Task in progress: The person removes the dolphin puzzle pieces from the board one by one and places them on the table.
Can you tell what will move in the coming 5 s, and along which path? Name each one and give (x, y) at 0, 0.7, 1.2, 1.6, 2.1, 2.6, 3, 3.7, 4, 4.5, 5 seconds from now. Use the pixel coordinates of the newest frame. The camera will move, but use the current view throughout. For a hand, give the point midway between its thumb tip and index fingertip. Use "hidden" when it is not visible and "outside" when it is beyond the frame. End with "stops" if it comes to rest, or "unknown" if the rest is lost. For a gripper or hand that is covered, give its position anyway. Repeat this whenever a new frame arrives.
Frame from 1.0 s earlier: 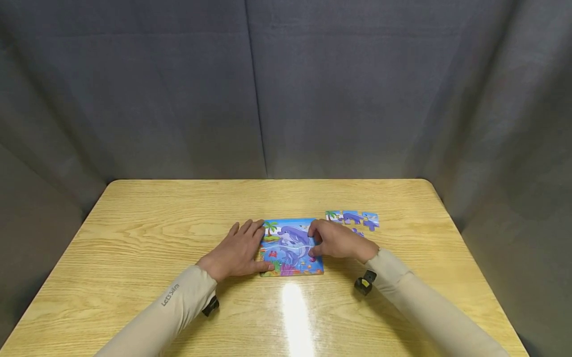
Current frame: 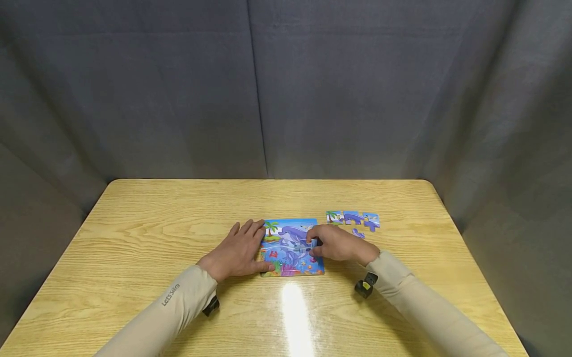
blue puzzle piece with dolphin body and waves: (308, 244) (315, 242) (341, 234) (361, 234) (377, 238) stops
right hand: (311, 248) (320, 242) (342, 234) (360, 232) (373, 236) (372, 235) (372, 231) (369, 230) (352, 230) (310, 244) (284, 254)

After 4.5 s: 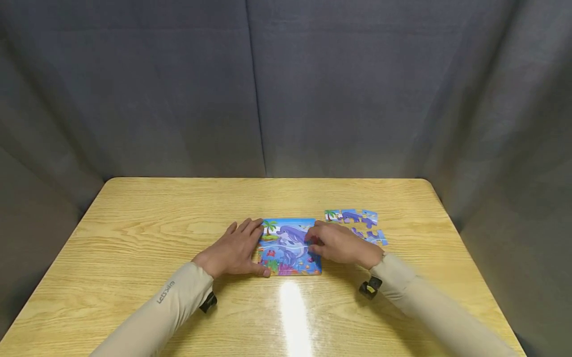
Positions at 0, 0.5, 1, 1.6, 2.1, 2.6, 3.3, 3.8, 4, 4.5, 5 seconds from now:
corner puzzle piece with red fish and green seaweed: (271, 260) (271, 260) (270, 259) (270, 259) (272, 259) (291, 254) (329, 251) (339, 260) stops
right hand: (308, 243) (283, 253) (279, 259) (278, 255) (278, 250) (298, 243) (333, 242) (342, 251) (341, 251) (339, 250) (315, 248)

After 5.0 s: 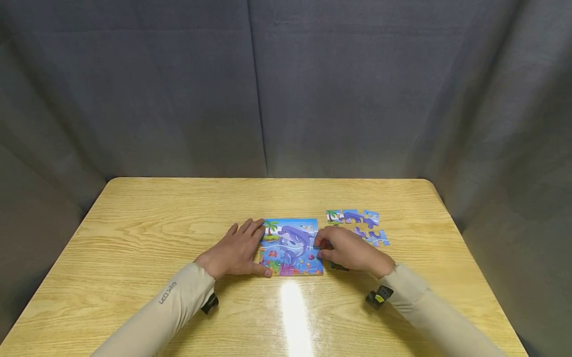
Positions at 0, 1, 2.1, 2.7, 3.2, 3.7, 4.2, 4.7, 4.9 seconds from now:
puzzle piece with dolphin tail and pink coral: (290, 265) (289, 264) (302, 259) (323, 258) (345, 257) (361, 258) (364, 262) stops
right hand: (317, 248) (296, 256) (309, 247) (331, 246) (351, 245) (365, 247) (366, 251) (363, 251) (360, 247)

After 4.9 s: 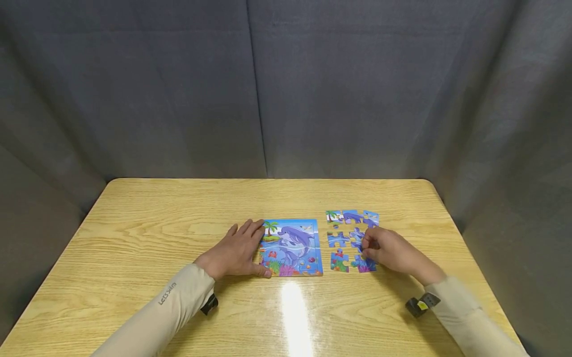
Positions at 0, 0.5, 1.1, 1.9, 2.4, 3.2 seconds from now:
blue corner puzzle piece with red fish and orange coral: (311, 264) (311, 264) (311, 264) (309, 263) (309, 260) (343, 248)
right hand: (360, 248) (330, 246) (312, 252) (312, 255) (316, 248) (350, 238)

